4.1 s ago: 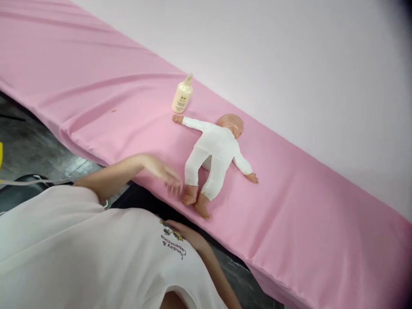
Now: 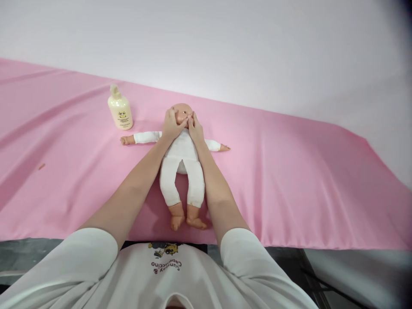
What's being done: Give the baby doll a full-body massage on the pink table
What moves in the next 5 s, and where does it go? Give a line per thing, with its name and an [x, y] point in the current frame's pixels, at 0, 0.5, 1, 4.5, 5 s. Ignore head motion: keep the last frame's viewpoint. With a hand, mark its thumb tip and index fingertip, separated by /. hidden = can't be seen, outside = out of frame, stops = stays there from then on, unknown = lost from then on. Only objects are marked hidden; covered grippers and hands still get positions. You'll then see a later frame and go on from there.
left hand: [187, 120]/[178, 111] [181, 116]/[182, 108] [179, 117]/[181, 106] [185, 124]/[177, 106] [183, 123]/[177, 105]

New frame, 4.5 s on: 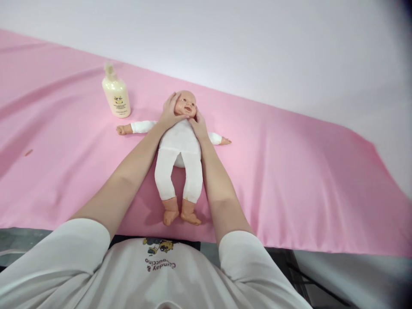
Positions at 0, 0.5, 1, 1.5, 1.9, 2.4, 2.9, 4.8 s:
left hand: [187, 115]/[180, 94] [186, 114]/[179, 93] [185, 114]/[175, 93] [182, 108]/[176, 93] [182, 106]/[180, 96] [178, 101]/[177, 95] [144, 75]/[167, 78] [203, 167]/[203, 169]

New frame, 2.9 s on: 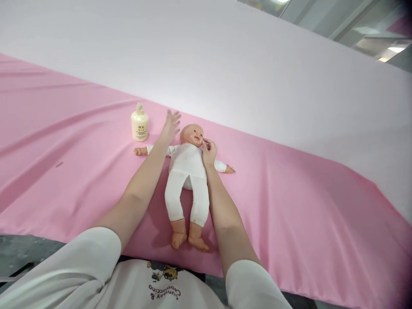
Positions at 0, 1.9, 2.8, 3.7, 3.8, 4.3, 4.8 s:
left hand: [166, 111]/[182, 113] [210, 191]/[210, 193] [182, 154]/[186, 147] [188, 164]/[196, 156] [186, 159]/[192, 151] [189, 160]/[189, 149] [185, 157]/[187, 147]
right hand: [204, 142]/[203, 139] [182, 160]/[175, 156] [170, 186]/[172, 165] [195, 159]/[204, 152] [192, 162]/[203, 155] [190, 161]/[199, 150] [188, 166]/[191, 152]

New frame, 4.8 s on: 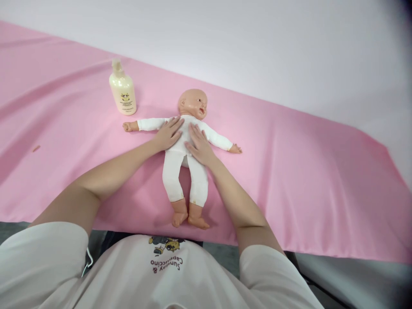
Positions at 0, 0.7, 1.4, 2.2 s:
left hand: [180, 132]/[183, 120] [165, 122]/[163, 119] stops
right hand: [184, 142]/[188, 126] [201, 132]/[206, 124] [158, 198]/[148, 177] [210, 132]/[207, 129]

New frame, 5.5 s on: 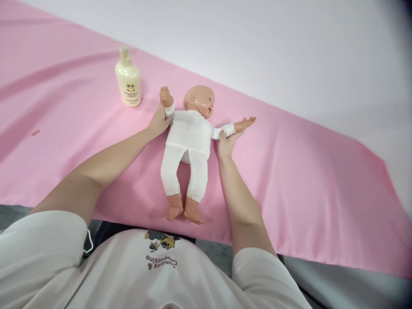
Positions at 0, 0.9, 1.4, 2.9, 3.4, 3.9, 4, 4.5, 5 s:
left hand: [174, 113]/[168, 96] [174, 121]/[179, 107] [174, 114]/[162, 100] unknown
right hand: [223, 128]/[254, 119] [209, 130]/[212, 117] [219, 126]/[245, 121] [213, 129]/[233, 114] [222, 129]/[248, 123] [219, 127]/[237, 110] [216, 129]/[228, 112] [209, 133]/[212, 118] [225, 128]/[248, 121]

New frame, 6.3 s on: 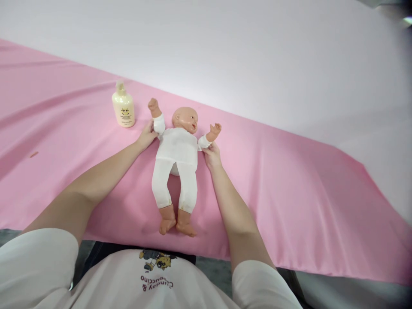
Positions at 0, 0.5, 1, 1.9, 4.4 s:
left hand: [161, 135]/[160, 118] [163, 134]/[160, 117] [164, 137]/[164, 119] [162, 136]/[163, 124] [159, 128]/[149, 119]
right hand: [200, 149]/[206, 135] [204, 146]/[209, 139] [202, 146]/[208, 137] [202, 148]/[204, 142] [179, 215]/[190, 196]

